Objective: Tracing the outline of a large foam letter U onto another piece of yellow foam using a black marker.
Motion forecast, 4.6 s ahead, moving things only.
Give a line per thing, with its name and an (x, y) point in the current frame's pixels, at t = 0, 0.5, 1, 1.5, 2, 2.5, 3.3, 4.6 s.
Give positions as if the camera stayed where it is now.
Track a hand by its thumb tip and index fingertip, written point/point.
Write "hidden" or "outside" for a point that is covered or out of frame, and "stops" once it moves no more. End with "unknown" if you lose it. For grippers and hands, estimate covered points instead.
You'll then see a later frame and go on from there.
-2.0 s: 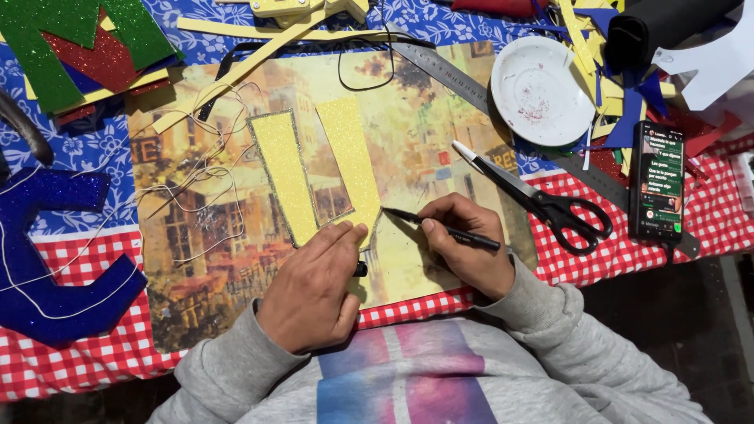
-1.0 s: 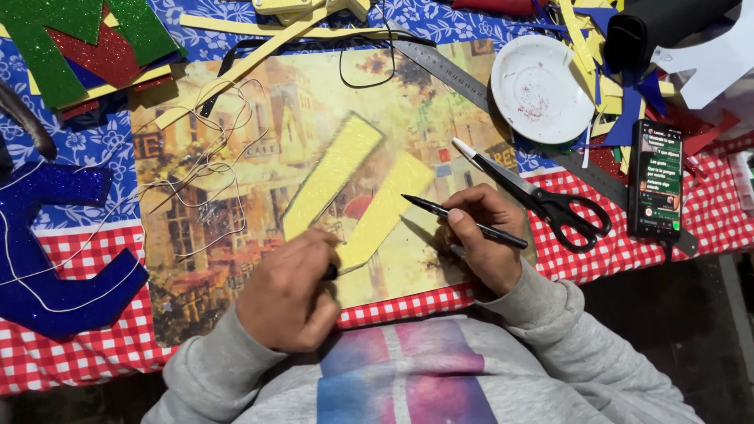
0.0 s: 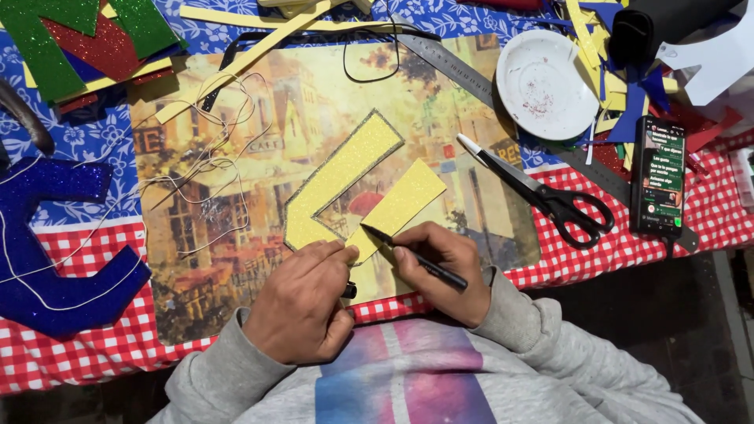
black marker: (415, 256) (407, 267) (407, 265) (407, 264) (415, 257) (413, 257) (422, 253) (444, 237)
right hand: (397, 261)/(397, 248) (393, 266)/(392, 252) (395, 264)/(395, 253) (395, 263)/(395, 252) (400, 256)/(398, 249) (399, 257)/(398, 249) (405, 252)/(402, 246) (416, 227)/(427, 225)

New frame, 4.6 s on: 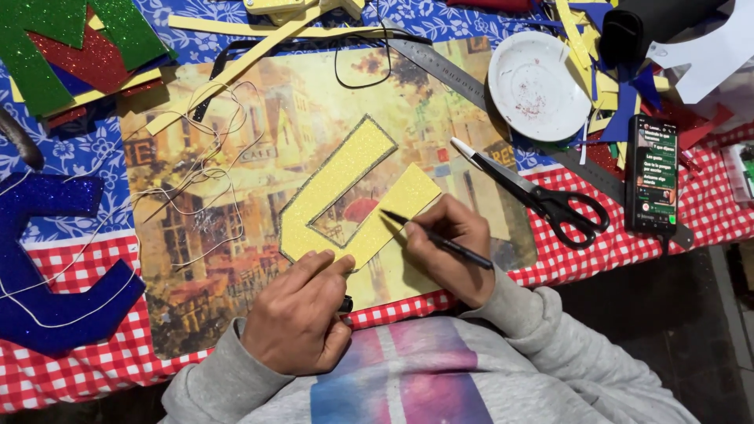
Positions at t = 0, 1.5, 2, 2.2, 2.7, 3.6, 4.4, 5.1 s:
yellow foam letter U: (317, 241) (317, 242) (317, 242) (316, 242) (311, 247) (305, 256) stops
black marker: (437, 238) (434, 236) (441, 228) (434, 234) (482, 205) (435, 239) (452, 223) (458, 218)
black marker cap: (345, 304) (345, 304) (345, 306) (345, 306) (343, 309) (401, 290) stops
left hand: (337, 316)/(343, 276) (337, 317)/(344, 278) (339, 317)/(345, 277) (337, 317)/(343, 280) (337, 316)/(337, 284) (390, 313)/(379, 273) stops
right hand: (409, 229)/(420, 227) (407, 232)/(416, 231) (410, 226)/(419, 227) (412, 226)/(419, 227) (458, 194)/(460, 187) (410, 233)/(417, 226) (422, 220)/(424, 218) (429, 212)/(432, 212)

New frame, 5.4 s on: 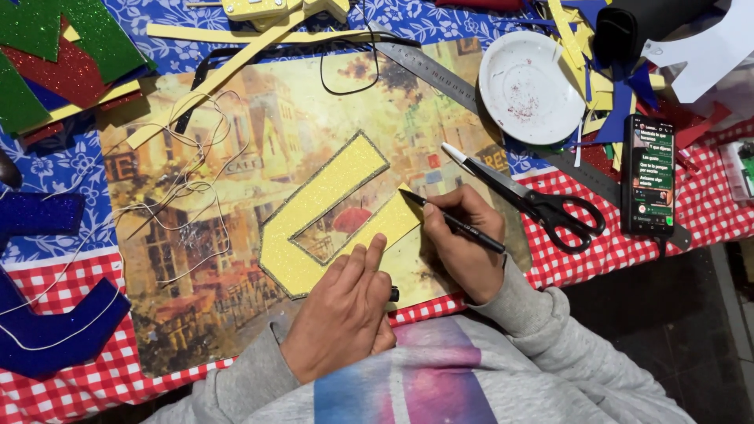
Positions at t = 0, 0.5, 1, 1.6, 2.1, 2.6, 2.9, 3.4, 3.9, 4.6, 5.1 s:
black marker: (451, 219) (449, 222) (450, 222) (451, 218) (453, 217) (454, 215) (456, 215) (459, 214) (458, 215) (434, 213) (434, 208)
black marker cap: (394, 294) (393, 293) (393, 294) (393, 293) (393, 292) (393, 293) (393, 292) (393, 292) (391, 311) (383, 314) (382, 314)
left hand: (383, 320)/(371, 285) (383, 323)/(370, 285) (383, 322)/(371, 287) (382, 321)/(371, 286) (383, 320)/(372, 285) (383, 322)/(373, 286) (383, 321)/(373, 284) (383, 321)/(373, 284) (378, 326)/(369, 298) (369, 333)/(362, 296) (367, 334)/(362, 293)
right hand: (423, 214)/(426, 214) (420, 213)/(424, 213) (425, 212)/(430, 214) (428, 207)/(434, 211) (430, 206)/(436, 210) (429, 205)/(437, 209) (431, 206)/(438, 210) (433, 206)/(440, 210) (434, 207)/(440, 201) (415, 207)/(421, 209) (412, 206)/(416, 206)

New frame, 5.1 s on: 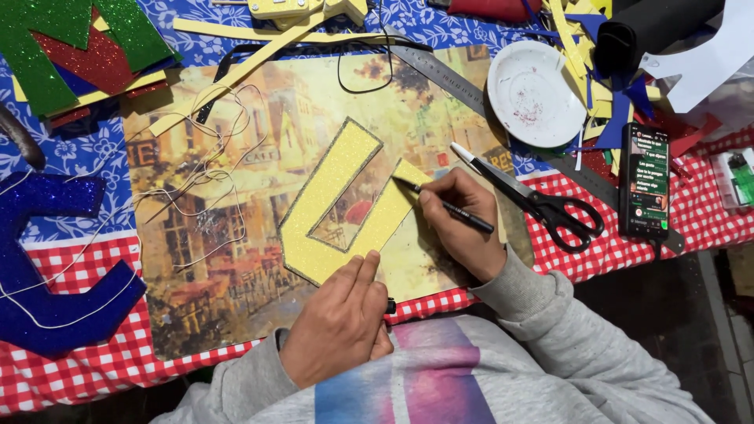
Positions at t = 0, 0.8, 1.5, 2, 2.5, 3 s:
black marker: (443, 203) (436, 215) (422, 235) (415, 248) (417, 244) (409, 259)
right hand: (421, 200)/(424, 200) (418, 211)/(422, 209) (407, 230)/(410, 228) (398, 245)/(399, 241) (396, 247)/(400, 241) (392, 259)/(393, 250)

